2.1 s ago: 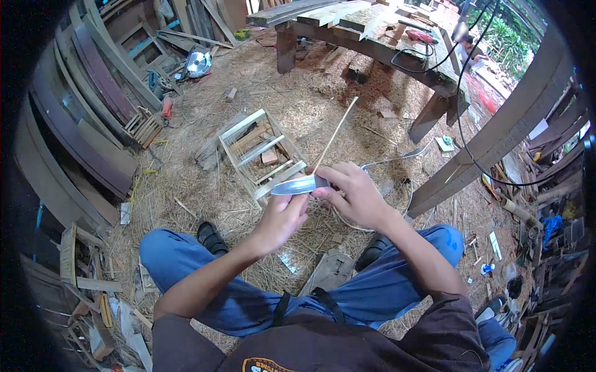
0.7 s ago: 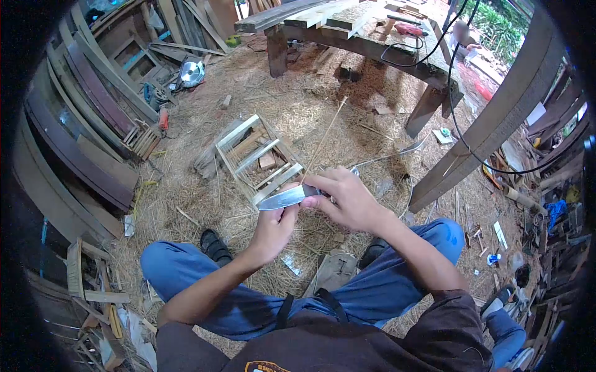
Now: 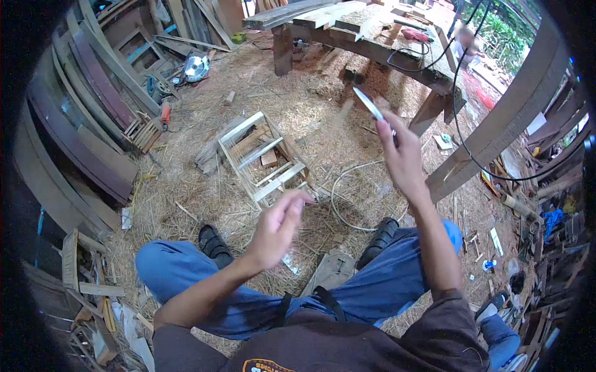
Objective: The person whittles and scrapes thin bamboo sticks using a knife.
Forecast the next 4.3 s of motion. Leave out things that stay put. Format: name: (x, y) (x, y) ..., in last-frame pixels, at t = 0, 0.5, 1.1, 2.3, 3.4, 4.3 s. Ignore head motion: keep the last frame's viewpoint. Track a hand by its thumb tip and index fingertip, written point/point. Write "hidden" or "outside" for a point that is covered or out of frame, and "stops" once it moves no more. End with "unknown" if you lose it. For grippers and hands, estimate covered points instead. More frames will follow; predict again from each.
knife with steel blade and dark handle: (381, 118) (300, 182) (312, 171) (306, 177) (327, 172) (360, 128)
thin bamboo stick: (328, 144) (314, 127) (321, 127) (314, 128) (327, 136) (306, 134)
left hand: (300, 204)/(309, 204) (295, 185)/(298, 183) (294, 187)/(298, 179) (295, 181)/(299, 169) (300, 195)/(310, 194) (292, 187)/(297, 168)
right hand: (379, 123)/(380, 117) (304, 192)/(300, 170) (307, 185)/(311, 163) (306, 189)/(306, 164) (319, 187)/(326, 161) (356, 132)/(361, 122)

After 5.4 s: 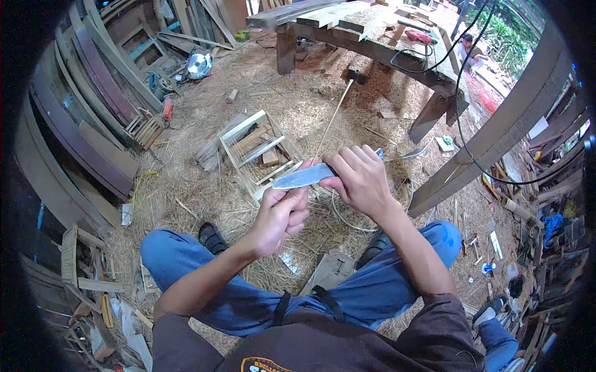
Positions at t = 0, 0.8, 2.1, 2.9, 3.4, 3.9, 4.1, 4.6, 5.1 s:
knife with steel blade and dark handle: (327, 170) (352, 148) (370, 131) (338, 155) (311, 183) (389, 122) (345, 157) (390, 130) (340, 147)
thin bamboo stick: (327, 131) (306, 143) (315, 134) (336, 163) (318, 159) (325, 166) (328, 169) hidden hidden
left hand: (304, 186)/(309, 163) (286, 196)/(293, 173) (288, 195)/(295, 169) (311, 193)/(319, 179) (300, 198)/(305, 199) (318, 211)/(326, 194) (303, 196)/(310, 181) (315, 211)/(325, 193) (306, 197)/(314, 181)
right hand: (319, 184)/(329, 162) (345, 156)/(354, 143) (363, 134)/(371, 129) (338, 161)/(330, 156) (306, 196)/(316, 175) (383, 128)/(386, 126) (336, 168)/(344, 159) (380, 135)/(387, 131) (336, 151)/(346, 143)

